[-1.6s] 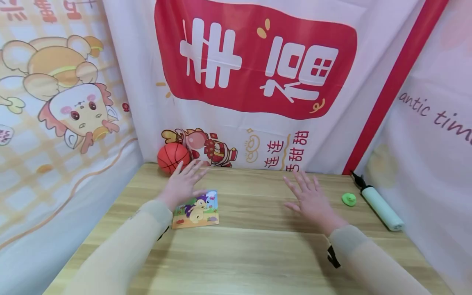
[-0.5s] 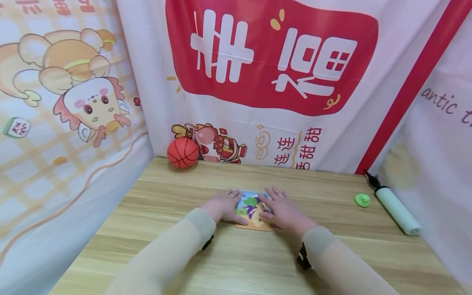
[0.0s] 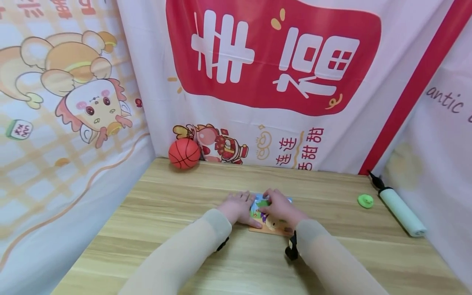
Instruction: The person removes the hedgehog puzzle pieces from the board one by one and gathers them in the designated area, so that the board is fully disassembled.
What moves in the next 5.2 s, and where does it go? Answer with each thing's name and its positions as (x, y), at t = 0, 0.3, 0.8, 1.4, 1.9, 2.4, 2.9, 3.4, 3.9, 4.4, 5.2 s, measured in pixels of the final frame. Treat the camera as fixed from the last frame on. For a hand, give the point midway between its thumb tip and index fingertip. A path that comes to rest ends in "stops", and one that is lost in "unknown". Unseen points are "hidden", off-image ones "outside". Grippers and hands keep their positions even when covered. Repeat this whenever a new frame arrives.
puzzle piece with blue sky and treetop: (258, 200) (259, 200) (259, 200) (260, 199) (260, 198) (270, 192) (306, 204) stops
right hand: (257, 203) (256, 202) (256, 201) (256, 201) (258, 198) (269, 188) (303, 199) (289, 192) (260, 203) stops

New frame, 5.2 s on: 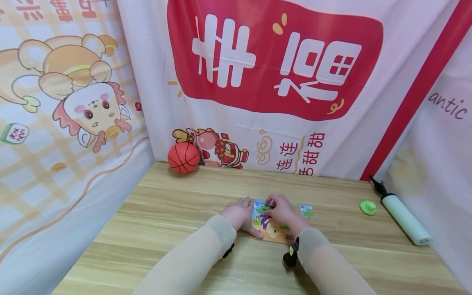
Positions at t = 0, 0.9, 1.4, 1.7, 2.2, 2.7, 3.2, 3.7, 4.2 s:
puzzle piece with green leaves and purple spines: (270, 206) (274, 203) (279, 201) (306, 198) (334, 214) stops
right hand: (261, 207) (268, 203) (279, 197) (304, 193) (335, 209) (330, 208) (286, 204) (274, 214) (276, 212)

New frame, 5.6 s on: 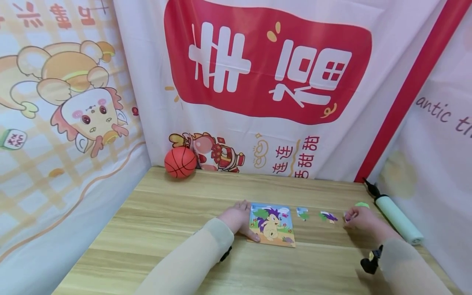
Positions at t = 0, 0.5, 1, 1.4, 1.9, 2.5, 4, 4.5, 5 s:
puzzle piece with tree trunk and purple spines: (259, 223) (259, 223) (259, 223) (259, 223) (258, 222) (258, 221) (261, 215) (299, 216) (308, 233)
right hand: (342, 221) (342, 222) (302, 202) (264, 214) (257, 219) (257, 218) (264, 210) (298, 212) (306, 226)

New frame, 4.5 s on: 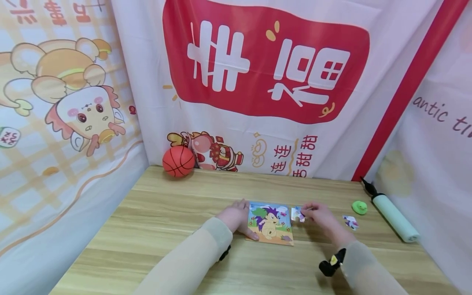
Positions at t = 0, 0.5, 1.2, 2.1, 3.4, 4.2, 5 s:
puzzle piece with tree trunk and purple spines: (298, 215) (306, 232) stops
puzzle piece with beige hedgehog face: (269, 224) (269, 224) (269, 224) (267, 224) (267, 222) (295, 210) (330, 234)
right hand: (297, 211) (304, 224) (296, 218) (259, 224) (259, 222) (288, 212) (324, 239)

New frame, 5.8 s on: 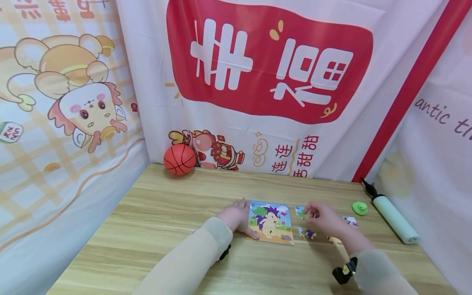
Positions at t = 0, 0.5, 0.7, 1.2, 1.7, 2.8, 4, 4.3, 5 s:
right hand: (300, 216) (274, 223) (271, 223) (269, 222) (268, 222) (270, 223) (269, 220) (269, 219) (272, 214)

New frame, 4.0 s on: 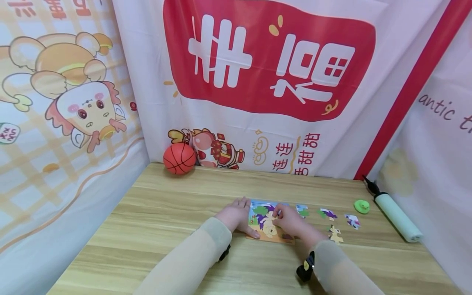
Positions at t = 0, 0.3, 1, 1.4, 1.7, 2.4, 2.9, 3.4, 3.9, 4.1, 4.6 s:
beige and light blue puzzle piece: (277, 219) (278, 218) (279, 215) (299, 211) (333, 218) (360, 241) (364, 245) stops
right hand: (269, 219) (270, 218) (273, 213) (294, 211) (328, 217) (352, 242) (334, 226) (265, 226) (257, 227) stops

